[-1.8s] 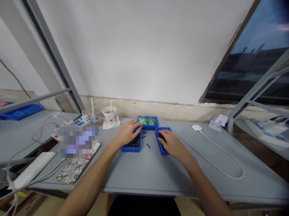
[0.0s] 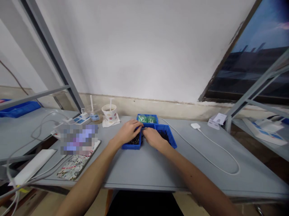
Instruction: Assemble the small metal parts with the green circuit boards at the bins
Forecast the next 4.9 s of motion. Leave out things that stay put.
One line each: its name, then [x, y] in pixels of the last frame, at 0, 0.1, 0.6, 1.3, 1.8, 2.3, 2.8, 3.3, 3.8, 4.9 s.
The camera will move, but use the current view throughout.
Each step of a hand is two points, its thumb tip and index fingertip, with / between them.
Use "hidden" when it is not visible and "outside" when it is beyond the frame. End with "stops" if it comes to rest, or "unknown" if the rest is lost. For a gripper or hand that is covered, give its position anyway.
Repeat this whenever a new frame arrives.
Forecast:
right hand: [146, 135]/[143, 135] [146, 135]/[143, 136] [147, 133]/[144, 135] [150, 128]/[146, 128] [148, 127]/[145, 127] [147, 128]/[146, 129] [147, 128]/[146, 130] [147, 128]/[145, 128] [147, 128]/[145, 129] [153, 123]/[153, 128]

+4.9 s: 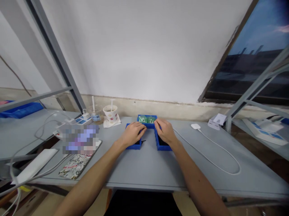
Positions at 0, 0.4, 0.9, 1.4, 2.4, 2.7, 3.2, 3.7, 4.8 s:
left hand: [146, 129]/[146, 131] [147, 130]/[147, 131] [147, 132]/[149, 132] [141, 125]/[145, 122] [146, 129]/[148, 128] [147, 129]/[148, 129] [145, 127]/[145, 127] stops
right hand: [154, 123]/[154, 128] [148, 128]/[148, 131] [163, 119]/[166, 126] [145, 139]/[144, 141] [150, 126]/[147, 125] [149, 125]/[146, 123] [149, 128]/[145, 125] [149, 126]/[145, 124] [149, 126]/[147, 126]

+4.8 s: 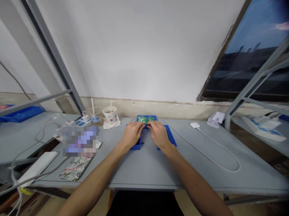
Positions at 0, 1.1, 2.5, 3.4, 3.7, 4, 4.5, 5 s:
small thin black part: [143, 143] [143, 143] [143, 143] [143, 143] [143, 143] [144, 139] [145, 132] [147, 125]
right hand: [148, 126]/[146, 126] [148, 126]/[146, 127] [147, 126]/[146, 126] [165, 120]/[164, 122] [150, 132]/[150, 134] [145, 141]/[144, 144] [147, 133]/[146, 133] [148, 126]/[145, 125]

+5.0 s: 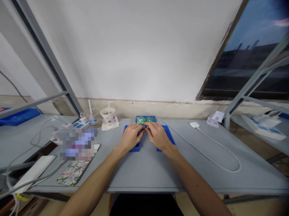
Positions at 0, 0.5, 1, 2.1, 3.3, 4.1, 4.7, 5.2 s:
right hand: [147, 128]/[143, 127] [145, 129]/[143, 128] [147, 127]/[145, 127] [146, 128]/[146, 128] [145, 129]/[145, 128] [145, 130]/[144, 129] [162, 118]/[160, 119] [149, 129]/[147, 131]

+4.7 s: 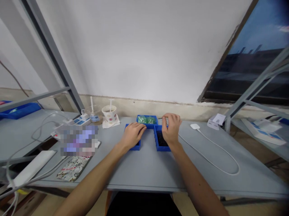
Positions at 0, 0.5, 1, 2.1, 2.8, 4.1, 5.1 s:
right hand: [165, 118]/[162, 119] [150, 129]/[148, 130] unknown

